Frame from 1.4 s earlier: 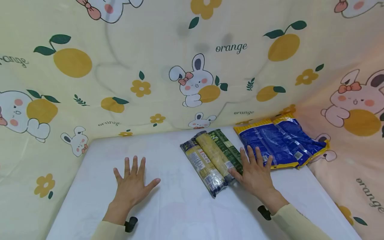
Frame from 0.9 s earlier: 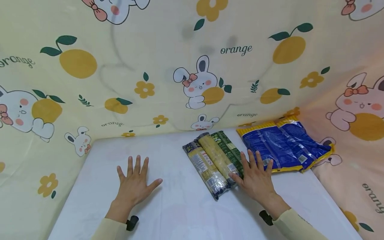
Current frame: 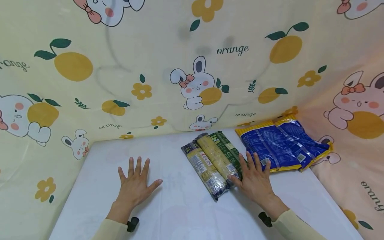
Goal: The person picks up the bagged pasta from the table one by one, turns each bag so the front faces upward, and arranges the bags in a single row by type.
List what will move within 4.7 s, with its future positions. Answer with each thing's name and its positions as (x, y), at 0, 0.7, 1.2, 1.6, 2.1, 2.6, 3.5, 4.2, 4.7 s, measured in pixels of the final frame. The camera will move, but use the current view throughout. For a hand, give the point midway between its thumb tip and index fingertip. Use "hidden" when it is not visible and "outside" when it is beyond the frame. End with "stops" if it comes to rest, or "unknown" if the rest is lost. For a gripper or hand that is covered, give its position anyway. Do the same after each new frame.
yellow pasta bag with dark ends: (205, 170) (205, 170) (201, 171) (195, 176) (186, 182) (186, 182) (186, 183) (185, 176) (183, 168)
left hand: (158, 169) (196, 163) (208, 160) (202, 164) (193, 169) (191, 167) (190, 150) (187, 142) (184, 135)
right hand: (238, 164) (219, 185) (213, 191) (206, 191) (195, 195) (195, 195) (195, 196) (195, 195) (194, 186)

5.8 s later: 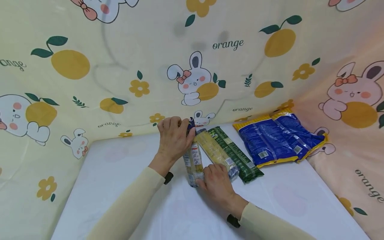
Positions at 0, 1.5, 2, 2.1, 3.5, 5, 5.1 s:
yellow pasta bag with dark ends: (192, 155) (188, 157) (183, 158) (183, 158) (183, 168) (171, 166) (164, 166)
left hand: (194, 125) (184, 126) (180, 128) (180, 129) (183, 139) (184, 170) (177, 169)
right hand: (205, 178) (204, 177) (196, 178) (196, 178) (195, 185) (219, 161) (218, 162)

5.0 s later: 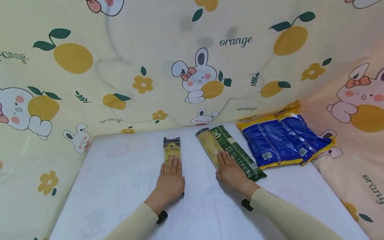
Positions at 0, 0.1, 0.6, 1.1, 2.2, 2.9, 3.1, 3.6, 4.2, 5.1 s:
yellow pasta bag with dark ends: (173, 165) (166, 165) (132, 169) (117, 175) (110, 179) stops
La Sicilia spaghetti bag with blue label: (215, 154) (215, 154) (211, 157) (208, 160) (199, 165) (197, 169) (197, 169) (197, 170) (197, 170) (198, 161)
left hand: (186, 169) (178, 168) (142, 172) (126, 180) (154, 160) (200, 154) (200, 153) (198, 143) (197, 142) (195, 127)
right hand: (221, 161) (221, 162) (218, 167) (215, 172) (206, 179) (206, 183) (206, 184) (205, 184) (206, 185) (207, 179)

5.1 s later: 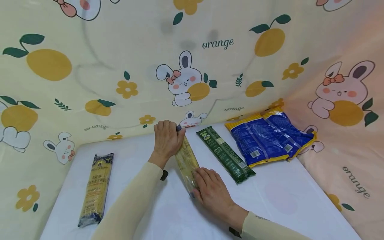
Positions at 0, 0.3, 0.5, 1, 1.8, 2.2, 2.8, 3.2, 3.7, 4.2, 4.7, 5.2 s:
La Sicilia spaghetti bag with blue label: (187, 163) (189, 164) (190, 164) (195, 156) (187, 160) (185, 160) (179, 165) (164, 171) (161, 176) stops
left hand: (183, 129) (184, 130) (186, 130) (191, 125) (181, 128) (177, 129) (171, 130) (157, 137) (156, 143) (159, 145) (169, 162) (178, 173)
right hand: (198, 181) (203, 181) (204, 185) (208, 176) (205, 184) (201, 185) (191, 191) (178, 195) (172, 197) (173, 196) (200, 175) (227, 156)

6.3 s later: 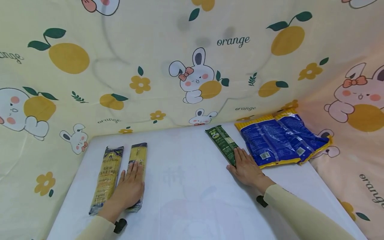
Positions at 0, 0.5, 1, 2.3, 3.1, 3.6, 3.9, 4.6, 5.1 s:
green Olivoila pasta bag: (230, 152) (229, 152) hidden (199, 176) (200, 176) (201, 177) (201, 177) (198, 162) (199, 160)
left hand: (146, 173) (143, 173) (145, 174) (195, 157) (200, 143) (201, 143) (199, 141) (195, 124) (195, 123)

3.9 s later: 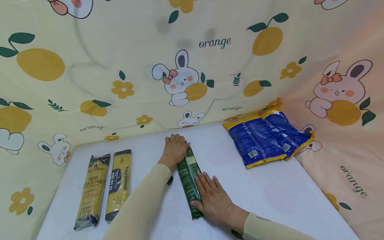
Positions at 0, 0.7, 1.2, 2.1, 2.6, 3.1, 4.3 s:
green Olivoila pasta bag: (191, 179) (187, 165) (188, 162) (193, 154) (195, 156) (190, 159) (178, 167)
left hand: (188, 143) (183, 127) (182, 126) (191, 121) (195, 125) (184, 129) (170, 131)
right hand: (198, 189) (198, 178) (208, 183) (208, 181) (204, 185) (205, 180) (191, 188)

